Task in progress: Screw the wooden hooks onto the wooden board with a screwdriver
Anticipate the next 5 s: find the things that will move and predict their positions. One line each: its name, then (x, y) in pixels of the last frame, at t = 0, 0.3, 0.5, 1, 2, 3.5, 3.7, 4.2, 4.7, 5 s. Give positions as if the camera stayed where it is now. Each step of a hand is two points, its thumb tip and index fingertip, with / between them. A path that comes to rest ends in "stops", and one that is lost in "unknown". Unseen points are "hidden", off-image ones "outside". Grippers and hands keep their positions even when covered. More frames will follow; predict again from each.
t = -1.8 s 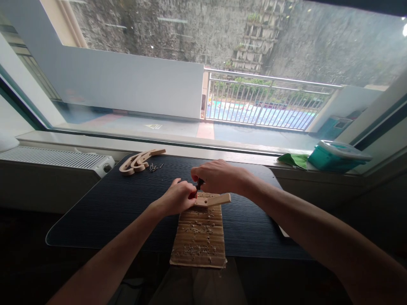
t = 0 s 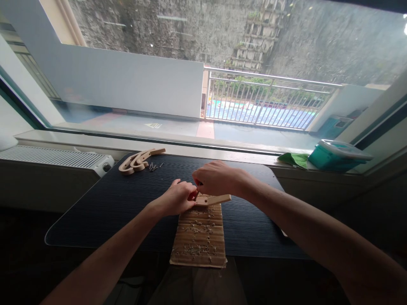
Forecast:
black-handled screwdriver: (198, 184) (197, 186) (197, 187) (198, 187) (198, 186) (225, 186) (226, 189) (217, 191) (209, 192) (219, 201)
left hand: (196, 202)/(193, 202) (195, 202)/(193, 204) (195, 202)/(192, 204) (195, 201)/(193, 204) (194, 200)/(194, 204) (188, 205)/(190, 190) (188, 205)/(191, 191) (191, 202)/(193, 188) (195, 201)/(198, 201) (195, 200)/(198, 199)
right hand: (200, 187)/(201, 188) (199, 189)/(200, 191) (200, 191)/(199, 191) (199, 190)/(199, 186) (202, 187)/(201, 186) (229, 187)/(225, 186) (227, 192)/(223, 190) (220, 192)/(215, 193) (213, 193)/(209, 196) (222, 202)/(220, 207)

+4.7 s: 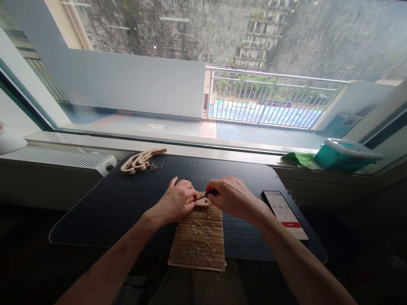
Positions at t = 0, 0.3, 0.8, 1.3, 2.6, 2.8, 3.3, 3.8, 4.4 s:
black-handled screwdriver: (209, 193) (219, 202) (210, 208) (201, 208) (208, 211) (210, 209) (212, 198) (213, 194) (213, 208)
left hand: (194, 202)/(197, 202) (194, 201)/(198, 200) (191, 204)/(193, 183) (190, 203)/(191, 199) (190, 202)/(191, 197) (190, 202)/(194, 187) (195, 200)/(198, 201) (194, 198)/(198, 198) (197, 197)/(197, 202)
right hand: (213, 194)/(208, 197) (222, 203)/(220, 208) (212, 215)/(210, 203) (202, 218)/(202, 204) (209, 216)/(206, 202) (211, 215)/(207, 202) (213, 199)/(209, 198) (214, 197)/(211, 197) (212, 211)/(209, 207)

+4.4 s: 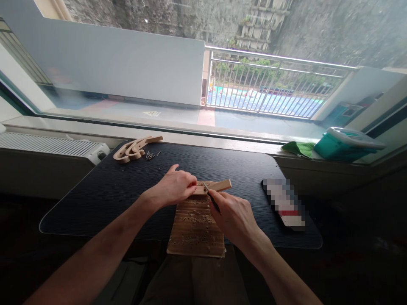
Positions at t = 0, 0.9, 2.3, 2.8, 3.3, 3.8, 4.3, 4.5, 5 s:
black-handled screwdriver: (212, 197) (217, 193) (206, 182) (202, 179) (194, 174) stops
wooden hook: (208, 189) (205, 189) (202, 191) (200, 192) (206, 191) stops
left hand: (196, 187)/(195, 191) (188, 187)/(193, 175) (192, 188)/(193, 191) stops
right hand: (212, 201)/(208, 196) (218, 196)/(213, 190) (207, 182)/(203, 183) (204, 180)/(202, 183) (195, 176)/(193, 176) (198, 173)/(193, 175) (196, 172)/(193, 174) (195, 173)/(194, 174) (201, 172)/(193, 173)

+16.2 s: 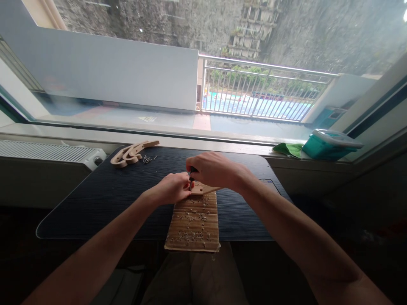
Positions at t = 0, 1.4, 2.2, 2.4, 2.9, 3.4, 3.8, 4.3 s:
wooden hook: (203, 190) (203, 192) (197, 190) (197, 191) (196, 192) (197, 190) (200, 190) (203, 189)
left hand: (190, 191)/(189, 190) (188, 191)/(186, 188) (189, 188)/(194, 184) (190, 189)/(196, 186) (189, 188)/(194, 186) (192, 190)/(195, 187) (189, 190)/(194, 190) (188, 189)/(191, 191)

